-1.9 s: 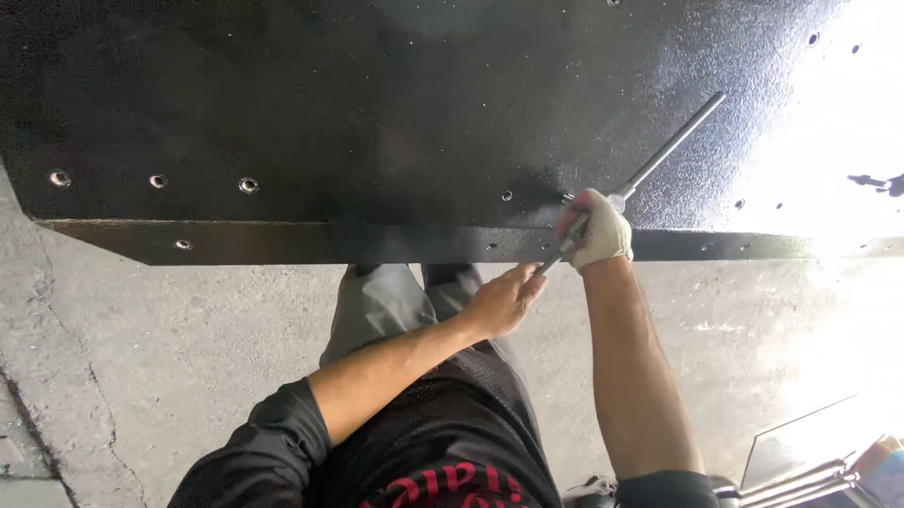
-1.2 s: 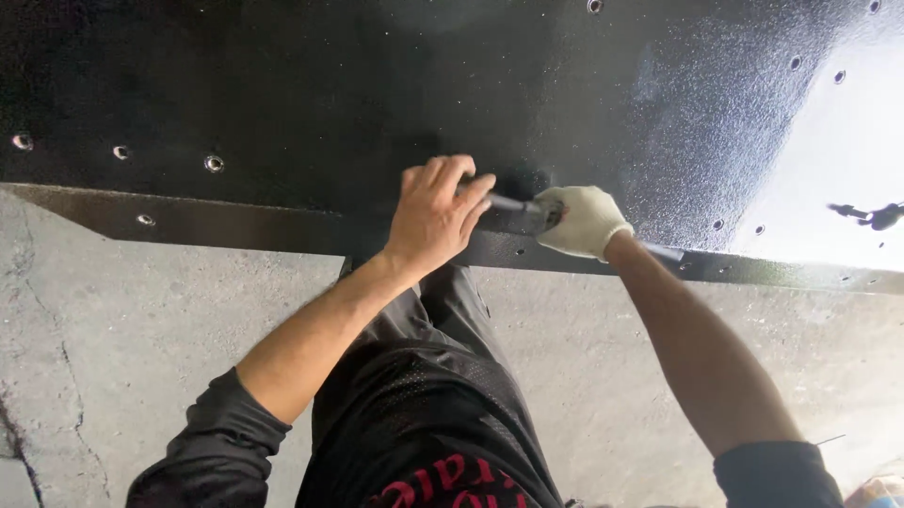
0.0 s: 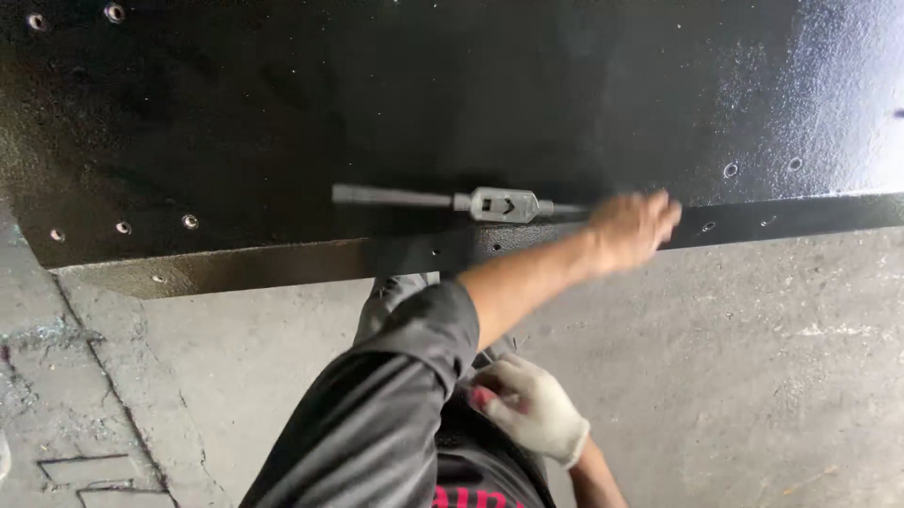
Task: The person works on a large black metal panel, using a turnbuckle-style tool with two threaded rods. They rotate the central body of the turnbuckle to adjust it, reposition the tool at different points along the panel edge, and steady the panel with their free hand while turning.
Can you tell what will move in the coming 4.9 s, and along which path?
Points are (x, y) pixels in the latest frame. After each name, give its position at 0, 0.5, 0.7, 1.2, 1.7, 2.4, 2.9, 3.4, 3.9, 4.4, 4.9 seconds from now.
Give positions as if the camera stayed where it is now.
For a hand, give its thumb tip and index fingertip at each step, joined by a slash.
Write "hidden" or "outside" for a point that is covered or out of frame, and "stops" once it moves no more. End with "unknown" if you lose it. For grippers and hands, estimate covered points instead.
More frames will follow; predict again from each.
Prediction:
silver two-handled tap wrench (turnbuckle-style tool): (503, 206) (518, 202) (515, 202) (506, 219) (512, 205) (501, 219) (507, 209) (511, 208) (516, 207) stops
left hand: (653, 219)/(654, 201) (366, 242)/(392, 245) (395, 142)/(393, 108) (675, 198)/(655, 174) (446, 327)/(435, 324) (591, 81)/(600, 70) (403, 108)/(397, 86) (625, 105)/(614, 99) (413, 281)/(409, 291) (393, 249)/(392, 255) (472, 212)/(487, 182)
right hand: (480, 392)/(479, 382) (599, 152)/(614, 169) (586, 233)/(586, 258) (454, 411)/(444, 387) (530, 109)/(566, 123) (446, 277)/(444, 289) (447, 84)/(422, 129) (416, 260)/(431, 291) (639, 76)/(632, 85) (336, 111)/(354, 108) (567, 276)/(580, 270)

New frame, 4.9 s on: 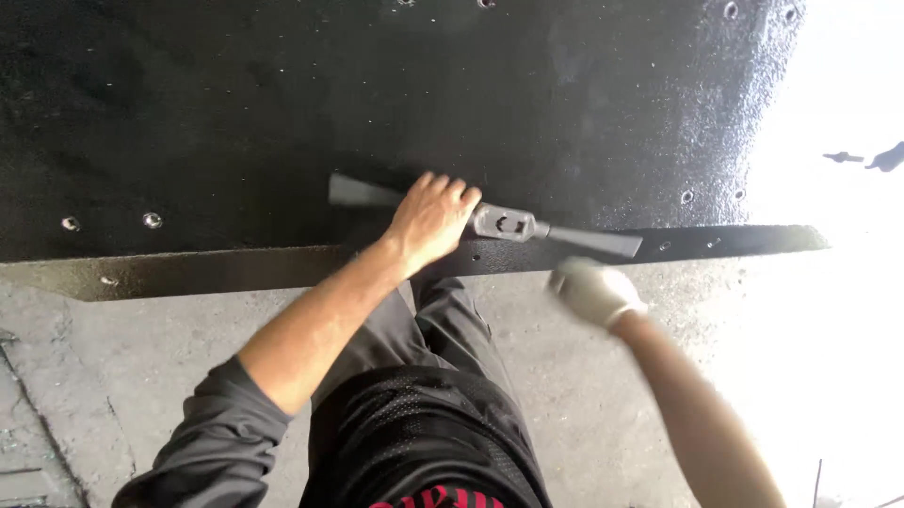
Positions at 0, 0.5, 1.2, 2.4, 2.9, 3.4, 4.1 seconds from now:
silver two-handled tap wrench (turnbuckle-style tool): (504, 223) (490, 223) (504, 213) (501, 215) (520, 260) (484, 292) (477, 305)
left hand: (455, 223)/(471, 194) (455, 317)/(450, 323) (477, 258)/(463, 257) (456, 255)/(444, 260) (488, 312)/(483, 307) (424, 330)/(416, 330) (367, 332)/(359, 328)
right hand: (545, 288)/(555, 283) (382, 275)/(419, 285) (523, 244)/(520, 229) (481, 297)/(488, 285) (492, 255)/(477, 247) (473, 308)/(484, 276) (463, 297)/(481, 279)

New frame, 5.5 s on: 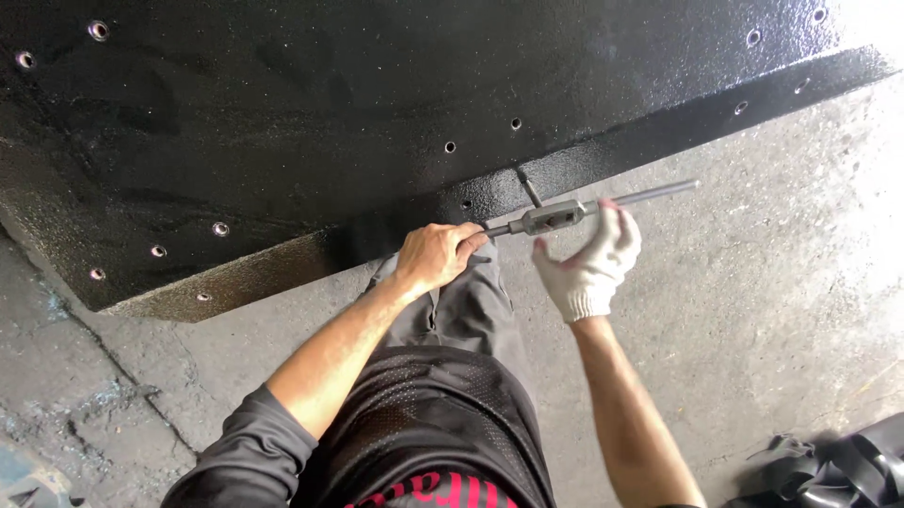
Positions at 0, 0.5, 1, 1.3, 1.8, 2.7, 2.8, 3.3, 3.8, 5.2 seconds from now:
silver two-handled tap wrench (turnbuckle-style tool): (552, 217) (545, 200) (537, 215) (538, 206) (549, 213) (557, 220) (563, 204) (549, 216) (553, 209) (556, 225)
left hand: (483, 238)/(480, 232) (498, 216)/(492, 195) (485, 232)/(484, 224) (517, 193)/(503, 182) (477, 251)/(464, 239) (415, 218)/(406, 152) (413, 229)/(397, 152) (413, 235)/(392, 153) (413, 235)/(390, 155) (413, 225)/(394, 170)
right hand: (555, 227)/(603, 208) (526, 215)/(531, 196) (554, 195)/(551, 205) (526, 218)/(566, 186) (553, 188)/(550, 194) (486, 175)/(458, 169) (577, 113)/(525, 86) (615, 198)/(611, 222) (573, 118)/(533, 84) (504, 162)/(485, 187)

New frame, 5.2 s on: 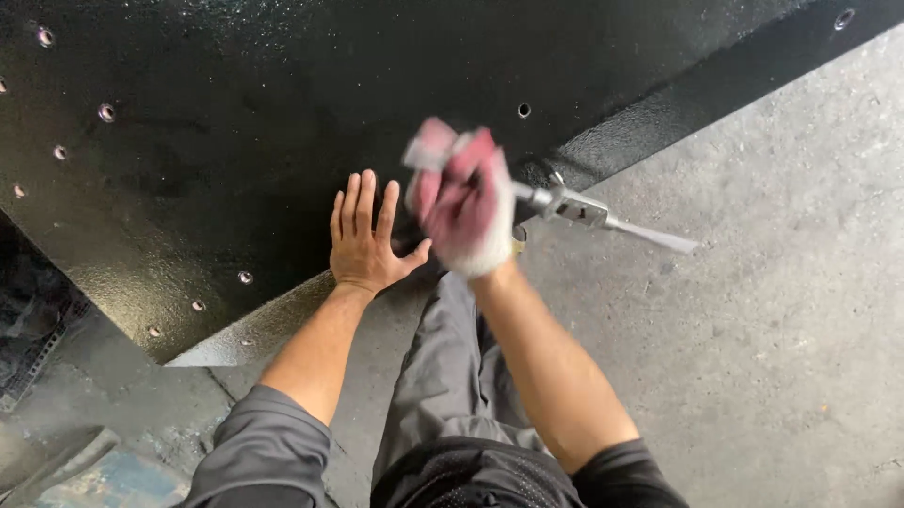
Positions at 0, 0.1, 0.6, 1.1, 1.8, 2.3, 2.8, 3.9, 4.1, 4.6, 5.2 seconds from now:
silver two-handled tap wrench (turnbuckle-style tool): (578, 209) (567, 207) (569, 208) (582, 220) (580, 192) (563, 192) (587, 183) (557, 286) (564, 306) (525, 235) (496, 245)
left hand: (428, 232)/(390, 177) (431, 238)/(390, 180) (424, 234)/(390, 181) (425, 237)/(392, 183) (420, 228)/(388, 178) (533, 132)/(517, 131) (560, 285)/(546, 277) (501, 317)/(498, 305) (512, 338)/(507, 328) (495, 327)/(486, 312) (482, 339)/(476, 339)
right hand: (499, 143)/(481, 178) (485, 251)/(482, 271) (534, 111)/(519, 99) (611, 204)/(552, 217) (591, 235)/(578, 229) (570, 234)/(547, 215) (545, 211)/(556, 179) (541, 306)/(537, 298) (544, 294)/(525, 272) (488, 251)/(496, 226) (483, 256)/(486, 219)

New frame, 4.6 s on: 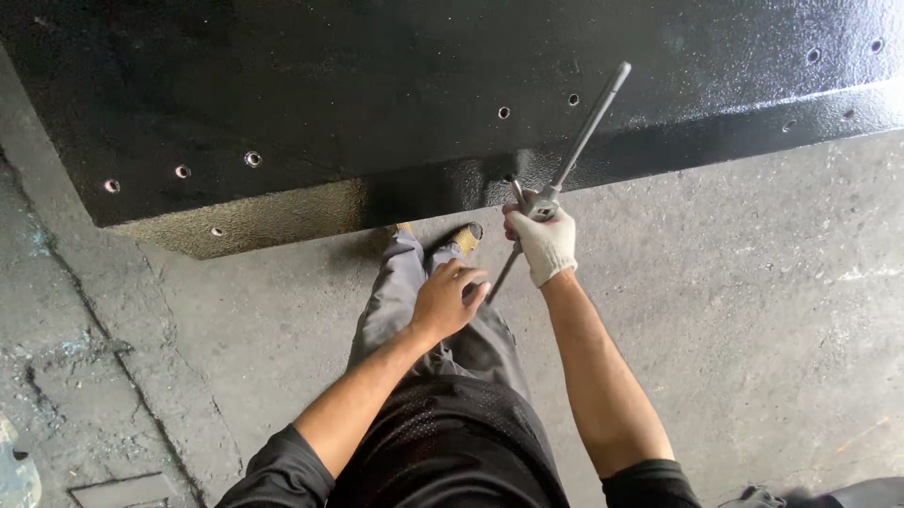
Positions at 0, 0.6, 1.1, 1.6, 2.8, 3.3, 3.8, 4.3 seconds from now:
silver two-handled tap wrench (turnbuckle-style tool): (542, 209) (515, 210) (523, 210) (510, 208) (517, 204) (517, 197) (527, 211) (518, 226)
left hand: (487, 285)/(479, 271) (453, 303)/(446, 303) (455, 316)/(449, 313) (459, 298)/(454, 296) (484, 206)/(481, 181) (456, 170)/(429, 154) (362, 136)/(347, 94) (357, 138)/(344, 98)
right hand: (509, 213)/(517, 196) (502, 217)/(512, 186) (516, 217)/(516, 183) (497, 206)/(511, 179) (513, 190)/(512, 184) (542, 247)/(559, 252) (447, 156)/(406, 154) (575, 195)/(578, 217)

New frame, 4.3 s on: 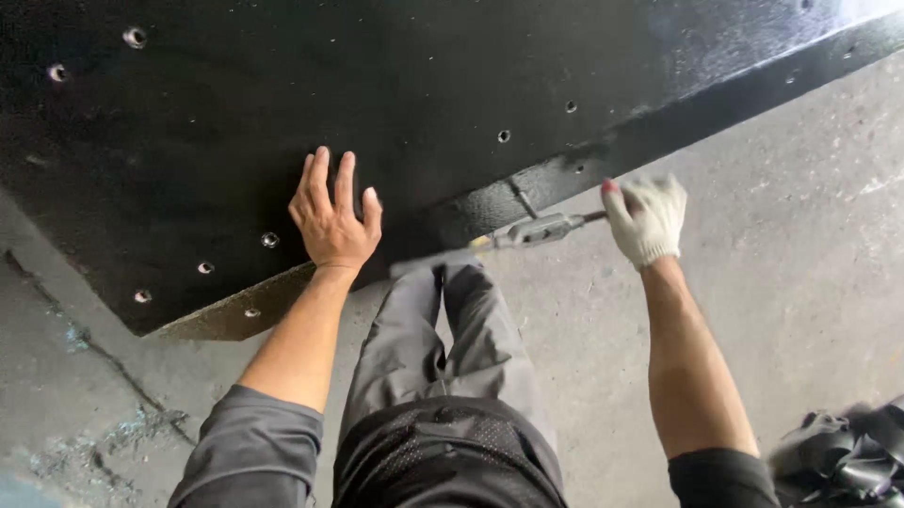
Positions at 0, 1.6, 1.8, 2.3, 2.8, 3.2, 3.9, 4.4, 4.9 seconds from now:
silver two-handled tap wrench (turnbuckle-style tool): (540, 230) (529, 214) (534, 226) (526, 172) (545, 214) (538, 218) (534, 217) (539, 202) (523, 220)
left hand: (362, 187)/(341, 151) (360, 185)/(341, 151) (361, 184)/(342, 151) (361, 187)/(343, 154) (365, 184)/(346, 152) (361, 187)/(343, 156) (355, 164)/(356, 160) (584, 177)/(599, 173) (500, 249)/(487, 252)
right hand: (592, 188)/(599, 207) (473, 129)/(494, 119) (614, 160)/(618, 188) (532, 94)/(547, 127) (475, 264)/(483, 282) (540, 122)/(545, 117) (526, 232)/(521, 219) (512, 257)/(497, 239) (505, 246)/(503, 237)

